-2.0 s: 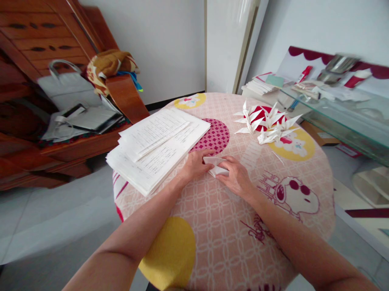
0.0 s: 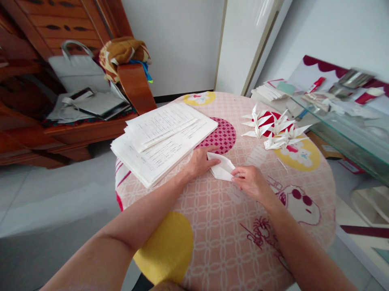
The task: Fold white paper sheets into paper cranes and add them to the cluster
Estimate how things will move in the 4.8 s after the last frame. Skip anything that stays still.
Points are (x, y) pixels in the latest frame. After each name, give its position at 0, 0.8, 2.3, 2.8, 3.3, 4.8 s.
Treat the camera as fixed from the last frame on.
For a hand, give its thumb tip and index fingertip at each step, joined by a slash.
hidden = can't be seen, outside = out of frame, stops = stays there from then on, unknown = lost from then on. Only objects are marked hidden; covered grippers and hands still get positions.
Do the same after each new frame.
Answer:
partly folded white origami paper: (222, 167) (220, 170) (227, 173) (225, 173) (217, 168) (212, 167)
left hand: (218, 160)/(220, 149) (217, 160)/(227, 155) (222, 172)/(227, 174) (224, 173)/(225, 177) (212, 162)/(217, 159) (199, 157)/(205, 158)
right hand: (233, 179)/(230, 178) (235, 177)/(229, 174) (245, 170)/(240, 171) (228, 168)/(229, 174) (222, 171)/(217, 163) (217, 171)/(213, 167)

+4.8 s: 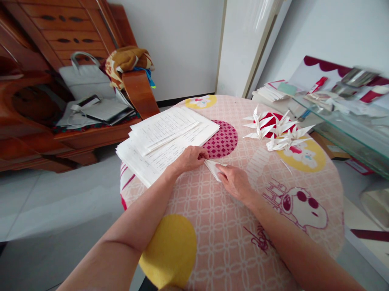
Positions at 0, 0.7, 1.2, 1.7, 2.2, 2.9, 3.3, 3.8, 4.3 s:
partly folded white origami paper: (215, 169) (215, 170) (216, 170) (216, 170) (219, 172) stops
left hand: (202, 159)/(208, 160) (207, 159)/(206, 162) (206, 159)/(204, 162) (206, 158)/(208, 160) (215, 172)/(219, 167) (218, 174)/(220, 165) (215, 173)/(219, 165) (210, 169)/(218, 164) (220, 179)/(222, 167)

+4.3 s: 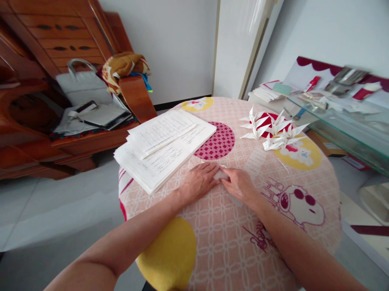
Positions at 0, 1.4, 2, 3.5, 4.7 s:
partly folded white origami paper: (220, 173) (219, 172) (228, 172) stops
left hand: (218, 180)/(220, 168) (211, 169)/(208, 164) (226, 161)/(220, 152) (220, 172)/(224, 172) (226, 172)/(217, 174)
right hand: (222, 178)/(218, 170) (223, 175)/(224, 168) (233, 172)/(240, 179) (242, 176)/(237, 174) (237, 172)/(242, 175)

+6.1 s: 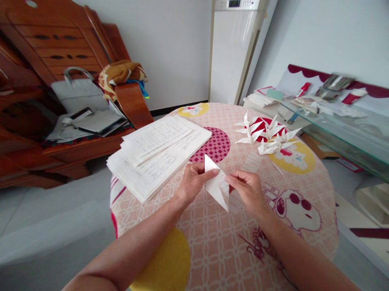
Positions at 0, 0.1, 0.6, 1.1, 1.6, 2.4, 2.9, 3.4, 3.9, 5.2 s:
partly folded white origami paper: (217, 183) (218, 185) (223, 179) (224, 175) (229, 179) (229, 194) (228, 195) (225, 188) stops
left hand: (221, 171)/(218, 176) (222, 172)/(218, 175) (224, 177)/(222, 178) (223, 174)/(218, 177) (213, 168)/(213, 168) (221, 189)/(226, 193) (220, 188)/(223, 192) (219, 187)/(223, 192) (219, 194)/(223, 193) (221, 195)/(220, 197)
right hand: (225, 177)/(225, 183) (226, 177)/(226, 184) (230, 172)/(230, 178) (232, 170)/(231, 176) (234, 172)/(235, 176) (231, 178)/(230, 182) (234, 190)/(227, 184) (230, 189)/(229, 191) (229, 196)/(230, 199) (232, 194)/(231, 197)

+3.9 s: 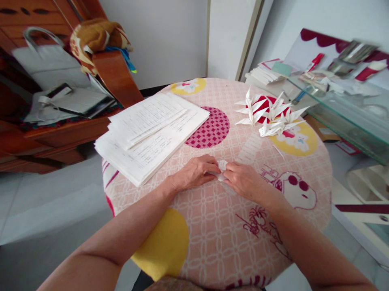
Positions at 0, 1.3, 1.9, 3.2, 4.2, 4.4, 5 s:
left hand: (216, 177)/(220, 176) (219, 178)/(217, 179) (220, 176)/(217, 179) (216, 169)/(213, 172) (217, 169)/(212, 170) (213, 170)/(213, 169) (215, 170)/(215, 166)

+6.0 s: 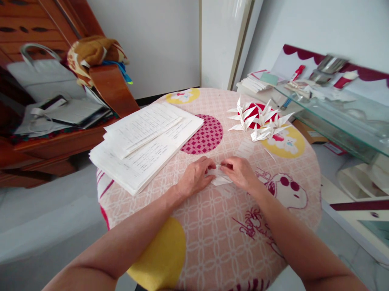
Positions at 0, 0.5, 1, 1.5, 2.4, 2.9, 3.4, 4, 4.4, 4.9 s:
partly folded white origami paper: (219, 175) (219, 170) (212, 162) (210, 168) (215, 172) stops
left hand: (212, 175)/(215, 170) (213, 166)/(203, 141) (212, 160)/(211, 150) (211, 163)/(213, 146) (214, 167)/(221, 164) (212, 183)/(214, 179) (211, 179)/(211, 183) (211, 178)/(213, 178) (209, 176)/(209, 178) (206, 176)/(205, 179)
right hand: (222, 167)/(221, 168) (221, 165)/(224, 167) (217, 163)/(222, 168) (217, 167)/(223, 168) (220, 180)/(221, 184) (218, 179)/(219, 186) (219, 176)/(219, 184) (220, 174)/(219, 180) stops

